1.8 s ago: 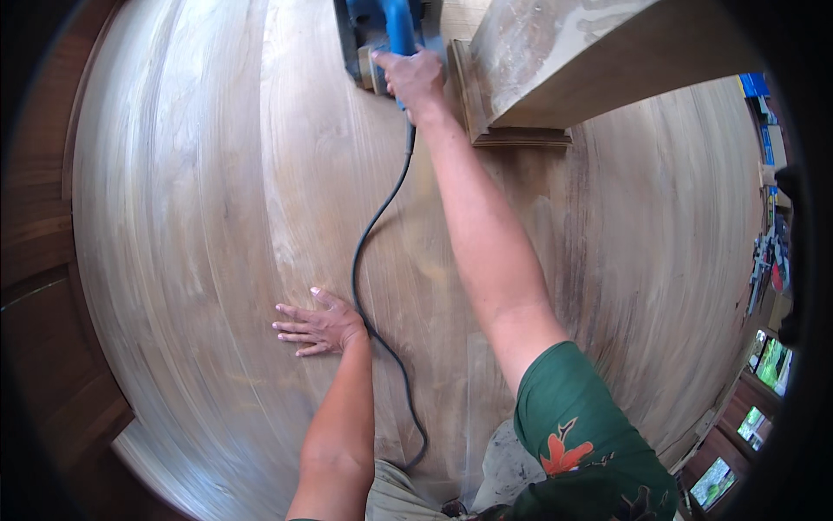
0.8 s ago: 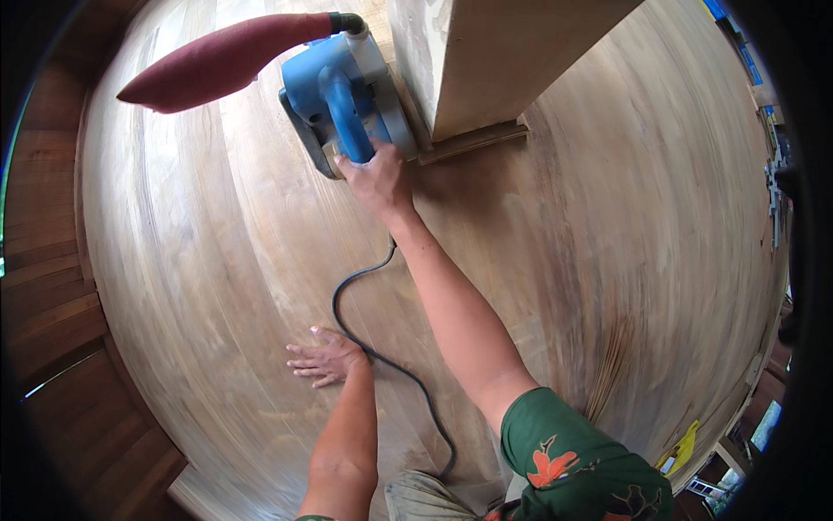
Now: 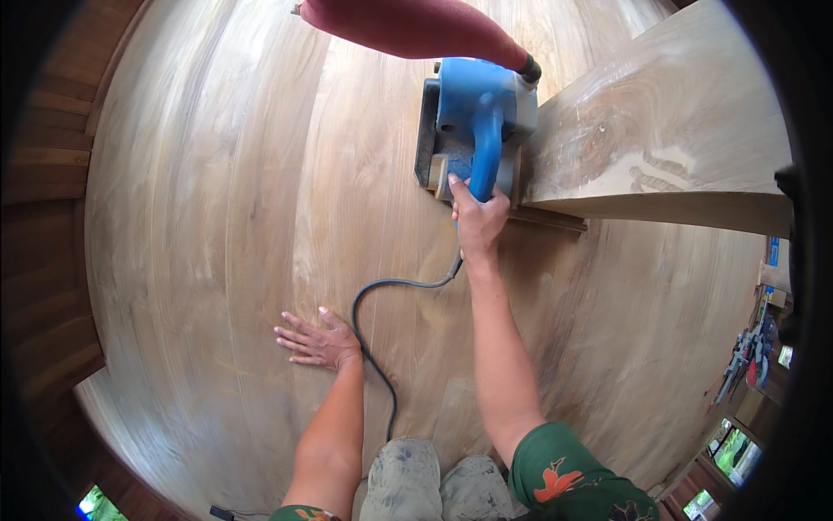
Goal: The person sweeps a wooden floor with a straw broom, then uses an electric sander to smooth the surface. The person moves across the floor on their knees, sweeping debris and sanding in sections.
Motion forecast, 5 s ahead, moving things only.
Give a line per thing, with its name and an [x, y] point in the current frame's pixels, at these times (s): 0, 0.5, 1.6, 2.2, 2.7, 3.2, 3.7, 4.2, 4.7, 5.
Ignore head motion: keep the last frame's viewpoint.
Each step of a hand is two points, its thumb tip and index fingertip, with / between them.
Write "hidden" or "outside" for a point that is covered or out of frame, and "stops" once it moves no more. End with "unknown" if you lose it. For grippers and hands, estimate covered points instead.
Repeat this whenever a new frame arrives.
blue electric belt sander with red dust bag: [479, 125] [481, 42] [437, 185] [418, 64] [431, 43] [464, 66] [476, 99] [474, 155] [475, 107] [464, 102]
right hand: [454, 175]/[458, 187] [465, 80]/[472, 92] [413, 242]/[418, 251] [401, 90]/[411, 99] [426, 37]/[437, 48] [449, 88]/[455, 100] [440, 133]/[448, 135] [435, 202]/[440, 197] [443, 147]/[444, 148] [436, 136]/[439, 138]

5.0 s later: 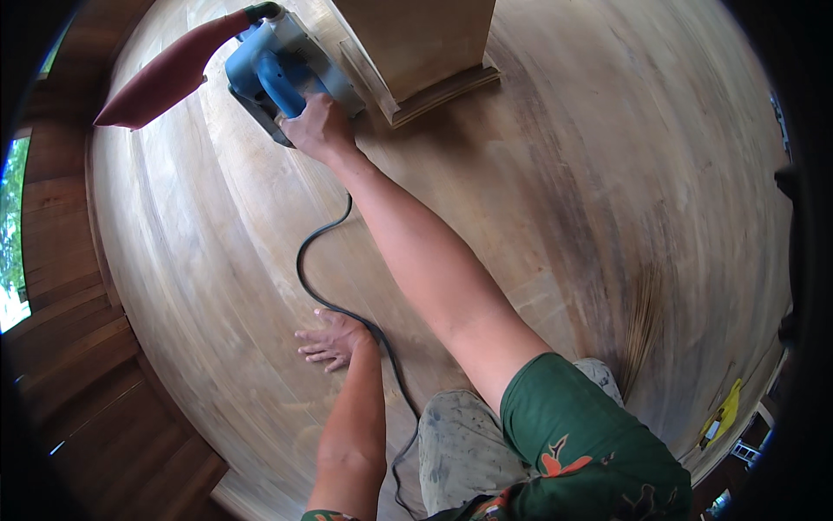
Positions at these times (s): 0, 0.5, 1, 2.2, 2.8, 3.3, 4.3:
blue electric belt sander with red dust bag: [286, 78] [284, 98] [282, 93] [307, 95] [328, 124] [367, 203] [531, 227]
right hand: [287, 118]/[299, 116] [289, 139]/[304, 138] [292, 130]/[307, 133] [307, 149]/[316, 138] [329, 191]/[336, 183] [389, 285]/[396, 274] [536, 322]/[544, 329]

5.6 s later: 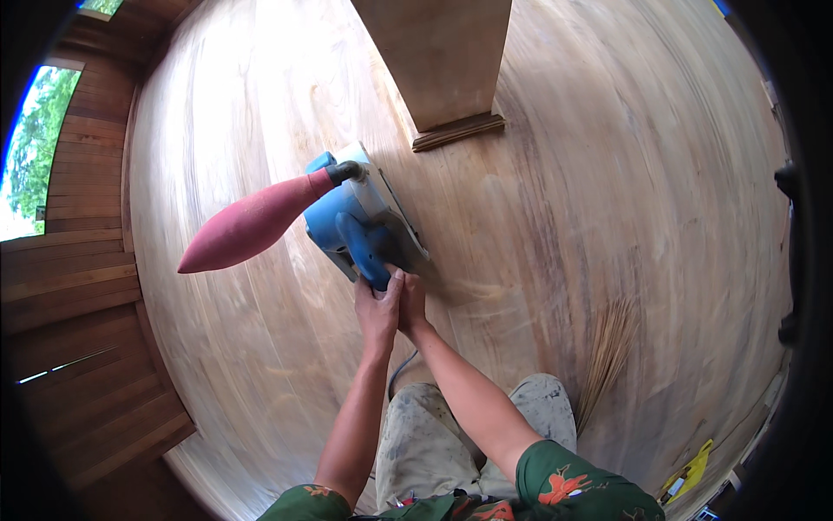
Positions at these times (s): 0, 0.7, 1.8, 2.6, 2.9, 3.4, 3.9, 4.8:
blue electric belt sander with red dust bag: [359, 219] [358, 169] [354, 125] [346, 104] [344, 91] [338, 74] [340, 84] [355, 120]
left hand: [396, 270]/[379, 268] [391, 215]/[391, 215] [382, 164]/[380, 175] [371, 136]/[374, 148] [365, 116]/[366, 128] [353, 81]/[354, 89] [360, 102]/[362, 110] [373, 151]/[374, 160]
right hand: [372, 282]/[378, 269] [368, 232]/[373, 219] [501, 229]/[517, 203] [517, 211]/[533, 188] [516, 208]/[532, 185] [518, 209]/[533, 186] [519, 208]/[533, 185] [509, 216]/[525, 193]

